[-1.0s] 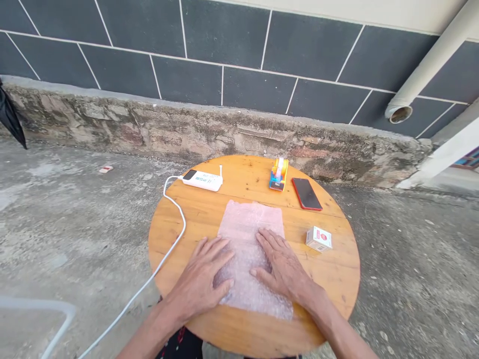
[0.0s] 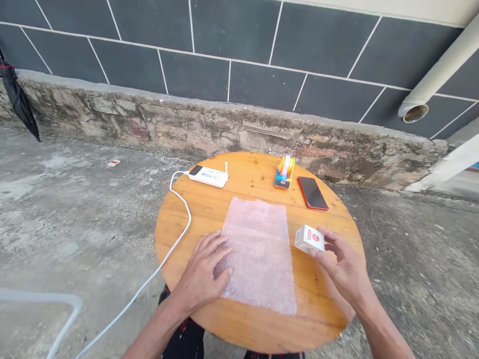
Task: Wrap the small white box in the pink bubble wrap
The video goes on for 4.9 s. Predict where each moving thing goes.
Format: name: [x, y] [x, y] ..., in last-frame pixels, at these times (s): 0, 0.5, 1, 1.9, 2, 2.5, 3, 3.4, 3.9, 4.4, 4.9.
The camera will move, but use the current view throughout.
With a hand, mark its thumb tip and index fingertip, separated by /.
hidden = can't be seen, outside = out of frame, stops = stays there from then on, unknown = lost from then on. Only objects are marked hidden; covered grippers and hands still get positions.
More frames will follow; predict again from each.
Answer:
small white box with red logo: [310, 239] [254, 245] stops
left hand: [225, 269]/[233, 252] [224, 268]/[233, 253] [225, 268]/[234, 254] [225, 268]/[234, 254] [224, 268]/[234, 255] [224, 269]/[233, 254] [224, 269]/[234, 254] [223, 270]/[234, 252] [222, 269]/[232, 253] [219, 265]/[229, 253] [235, 276]/[250, 279]
right hand: [312, 248]/[317, 230] [259, 254]/[257, 237] [257, 255]/[257, 236] [258, 256]/[257, 238] [257, 256]/[257, 238] [257, 255]/[257, 236] [270, 252]/[267, 239] [241, 232]/[228, 215] [225, 233]/[216, 216] [267, 311]/[257, 305] [275, 292]/[270, 298]

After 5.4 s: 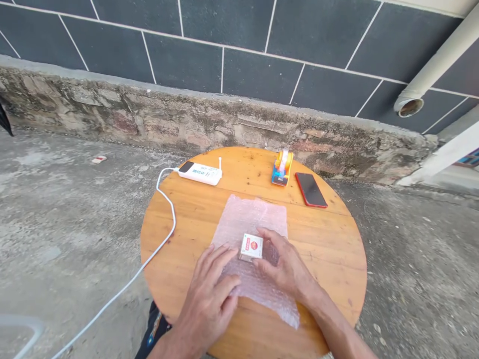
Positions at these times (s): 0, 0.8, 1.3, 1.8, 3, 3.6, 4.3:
pink bubble wrap sheet: [254, 253] [255, 252] [262, 241] [256, 239] [251, 234] stops
left hand: [226, 283]/[240, 288] [235, 273]/[244, 280] [249, 245]/[252, 250] [246, 243]/[250, 248] [205, 251]/[201, 245] [228, 246]/[225, 257] [227, 249]/[219, 241]
right hand: [260, 259]/[259, 231] [261, 259]/[256, 240] [298, 236]/[273, 227] [285, 248]/[284, 232] [257, 258]/[246, 255] stops

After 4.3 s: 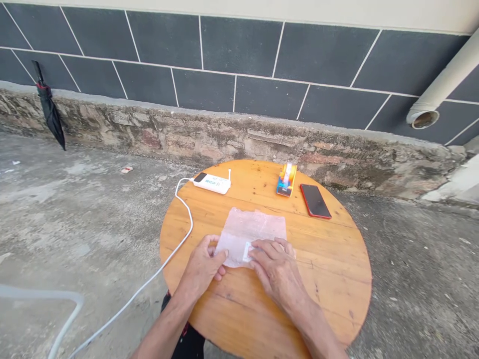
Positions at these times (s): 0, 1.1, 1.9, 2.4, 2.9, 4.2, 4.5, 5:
small white box with red logo: [250, 252] [250, 252] [252, 255] [317, 260] stops
pink bubble wrap sheet: [253, 240] [252, 243] [250, 270] stops
left hand: [231, 250]/[225, 243] [223, 262]/[228, 261] [219, 264]/[221, 268] [219, 263]/[220, 266] [218, 265]/[222, 263] [218, 263]/[220, 262] stops
right hand: [257, 260]/[248, 257] [265, 258]/[262, 237] [260, 264]/[251, 242] [324, 267]/[322, 248] [247, 246]/[244, 243] [320, 272]/[329, 249] stops

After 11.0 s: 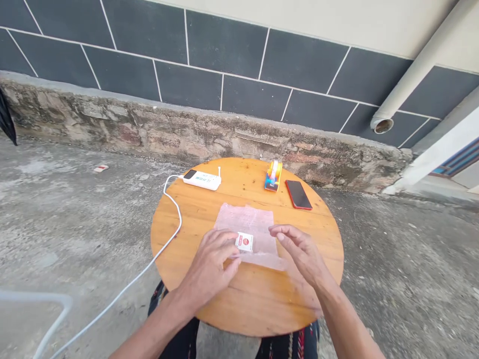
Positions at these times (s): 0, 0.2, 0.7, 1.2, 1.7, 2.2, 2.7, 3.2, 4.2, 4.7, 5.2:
pink bubble wrap sheet: [246, 236] [248, 234] [247, 233] [246, 229] [242, 230] [244, 230] [244, 229] [248, 229] [253, 227] [252, 227] [255, 235]
left hand: [234, 253]/[239, 260] [238, 241]/[241, 245] [240, 236]/[241, 240] [234, 228]/[239, 224] [210, 240]/[208, 239] [227, 239]/[225, 243] [228, 238]/[220, 232] [231, 241]/[233, 241] [238, 245]/[244, 247] [239, 247]/[250, 246] [240, 245]/[249, 250]
right hand: [279, 235]/[272, 234] [274, 247]/[271, 233] [281, 239]/[276, 230] [246, 245]/[239, 242] [245, 247]/[239, 241] [243, 248]/[239, 242] [242, 247]/[240, 243] [242, 246]/[241, 245] [248, 244]/[242, 223] [247, 245]/[241, 224] [276, 238]/[273, 231]

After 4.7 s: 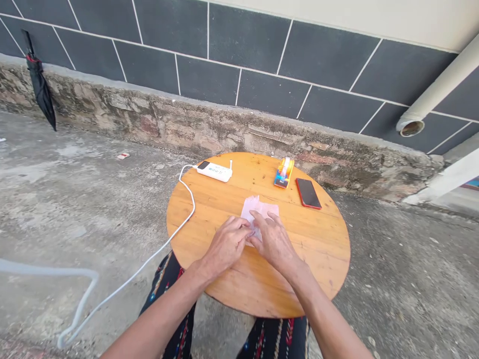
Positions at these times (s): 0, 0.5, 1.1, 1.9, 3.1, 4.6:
right hand: [254, 235]/[249, 214] [283, 231]/[280, 224] [274, 237]/[272, 245] [267, 233]/[270, 238] [258, 239]/[255, 216] [268, 216]/[260, 218]

